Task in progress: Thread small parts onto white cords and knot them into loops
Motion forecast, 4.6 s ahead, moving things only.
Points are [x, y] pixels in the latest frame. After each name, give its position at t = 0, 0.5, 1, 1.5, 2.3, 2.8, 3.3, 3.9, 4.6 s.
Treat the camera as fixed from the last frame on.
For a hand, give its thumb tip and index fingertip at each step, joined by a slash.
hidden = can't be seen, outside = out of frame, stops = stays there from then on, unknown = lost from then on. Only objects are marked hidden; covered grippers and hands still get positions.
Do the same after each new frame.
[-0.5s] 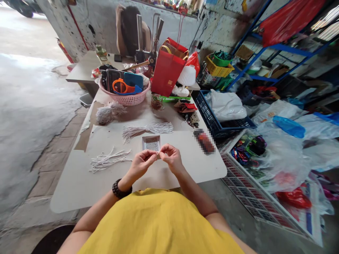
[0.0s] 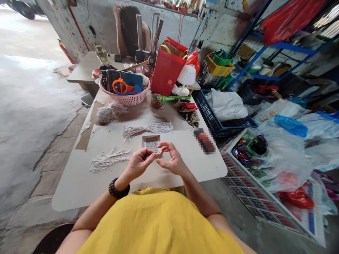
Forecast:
white cord: [158, 154] [156, 158] [156, 157] [155, 165] [152, 161] [152, 159] [151, 159] [149, 175] [150, 161]
left hand: [158, 155]/[154, 158] [156, 157]/[153, 162] [155, 157]/[152, 161] [151, 164]/[151, 170] [150, 162]/[147, 165] [150, 160]/[144, 165] [147, 161]/[146, 163] [139, 157]/[137, 167] [145, 155]/[142, 157]
right hand: [157, 159]/[157, 147] [158, 159]/[157, 160] [154, 162]/[154, 154] [156, 165]/[159, 169] [156, 160]/[154, 158] [157, 159]/[155, 157] [159, 158]/[157, 160] [154, 173]/[157, 177] [159, 157]/[158, 162]

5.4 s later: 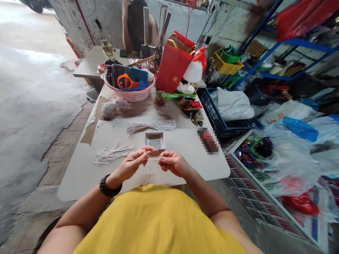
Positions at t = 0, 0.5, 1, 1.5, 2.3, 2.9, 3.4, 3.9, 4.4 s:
white cord: [154, 158] [151, 173] [150, 165] [124, 150] hidden hidden hidden hidden hidden
white cord: hidden hidden hidden hidden [166, 117] [164, 150] [229, 141] [186, 160] [173, 153]
left hand: [147, 154]/[144, 166] [141, 165]/[136, 175] [155, 173]/[158, 163] [123, 147]/[122, 148] [155, 123]/[154, 127] [169, 149]/[158, 157] [153, 142]/[153, 143] [153, 143]/[154, 144] [158, 143]/[156, 145]
right hand: [160, 158]/[161, 163] [157, 173]/[159, 174] [152, 168]/[152, 170] [158, 120]/[155, 119] [176, 112]/[174, 114] [160, 154]/[156, 148] [251, 138]/[248, 139] [167, 148]/[165, 148] [161, 142]/[160, 144]

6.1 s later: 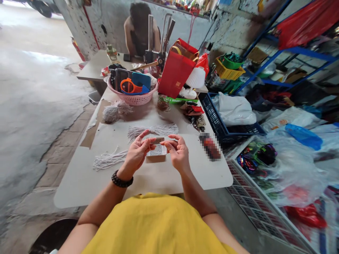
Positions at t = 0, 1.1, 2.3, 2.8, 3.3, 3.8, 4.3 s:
white cord: [159, 144] [156, 145] [159, 156] [158, 156] [159, 157] [160, 155] [160, 154]
left hand: [151, 139]/[150, 133] [156, 141]/[157, 142] [160, 155]/[158, 157] [159, 156]/[156, 161] [162, 155]/[160, 160] [161, 152]/[160, 155] [160, 151]/[158, 154]
right hand: [166, 143]/[167, 138] [156, 145]/[155, 145] [160, 155]/[159, 159] [162, 159]/[155, 158] [162, 160]/[155, 158] [162, 157]/[159, 154] [162, 153]/[162, 156]

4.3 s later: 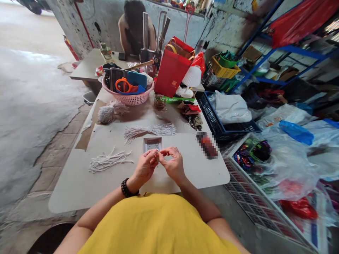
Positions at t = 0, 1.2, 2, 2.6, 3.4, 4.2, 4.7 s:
left hand: [158, 151]/[156, 154] [160, 154]/[158, 155] [159, 159]/[158, 162] [159, 154]/[158, 156] [158, 154]/[157, 157] [159, 155]/[157, 155] [156, 155]/[156, 155]
right hand: [159, 154]/[159, 156] [160, 154]/[159, 154] [159, 156]/[158, 158] [158, 155]/[156, 155] [160, 156]/[159, 155] [163, 152]/[165, 152] [155, 161]/[156, 147]

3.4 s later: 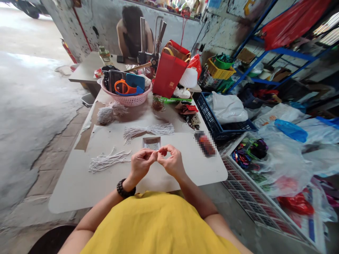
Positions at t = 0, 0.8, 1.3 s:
right hand: [159, 154]/[158, 153] [162, 150]/[164, 151] [154, 159]/[156, 146]

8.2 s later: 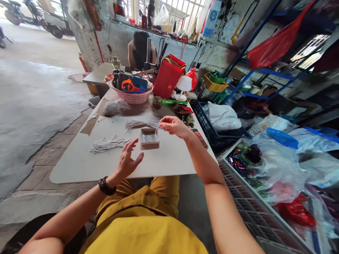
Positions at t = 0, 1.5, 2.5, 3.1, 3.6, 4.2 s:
white cord: [157, 131] [171, 151] [176, 151] [171, 149] [170, 148] [159, 144]
left hand: [143, 151]/[139, 139] [144, 135]/[145, 136] [153, 135]/[151, 133] [152, 135]/[148, 133] [146, 128]/[146, 132] [151, 132]/[151, 130]
right hand: [158, 125]/[160, 125] [164, 144]/[164, 146] [157, 138]/[158, 142] [152, 135]/[151, 136] [151, 136]/[150, 138] [167, 133]/[167, 136]

